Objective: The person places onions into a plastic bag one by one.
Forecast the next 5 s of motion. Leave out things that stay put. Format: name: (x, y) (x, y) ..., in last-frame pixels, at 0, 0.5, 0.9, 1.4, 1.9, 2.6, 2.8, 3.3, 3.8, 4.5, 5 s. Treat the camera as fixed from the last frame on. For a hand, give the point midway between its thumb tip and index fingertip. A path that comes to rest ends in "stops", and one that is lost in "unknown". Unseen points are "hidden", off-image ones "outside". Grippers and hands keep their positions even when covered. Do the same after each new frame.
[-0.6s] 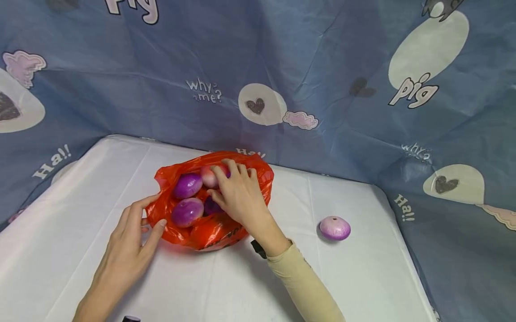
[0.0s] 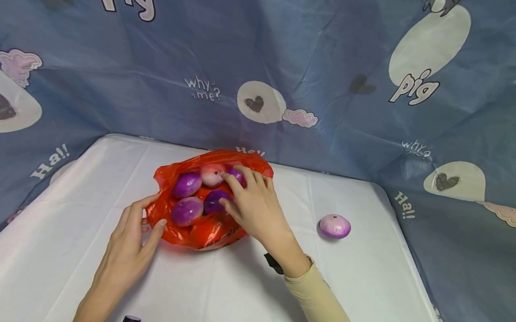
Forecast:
pale purple onion: (334, 226) (334, 226) (334, 226) hidden hidden (324, 222) (320, 220) (313, 217) (303, 214) (284, 206) (253, 189)
right hand: (216, 188) (247, 195) (276, 195) (298, 205) (308, 213) (312, 222) (308, 220) (304, 216) (291, 215) (270, 206) (239, 191)

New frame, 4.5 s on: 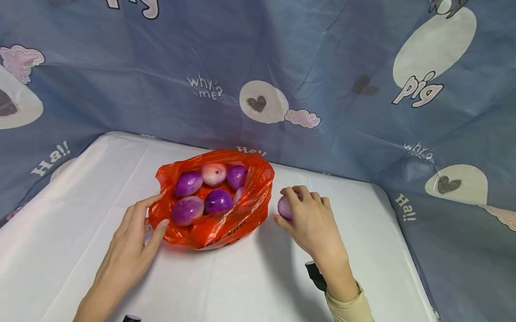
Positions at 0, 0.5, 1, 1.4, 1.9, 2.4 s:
pale purple onion: (286, 207) (256, 189) (232, 181) (223, 176) (222, 172) (227, 174)
right hand: (272, 206) (240, 191) (215, 181) (206, 177) (200, 174) (205, 176)

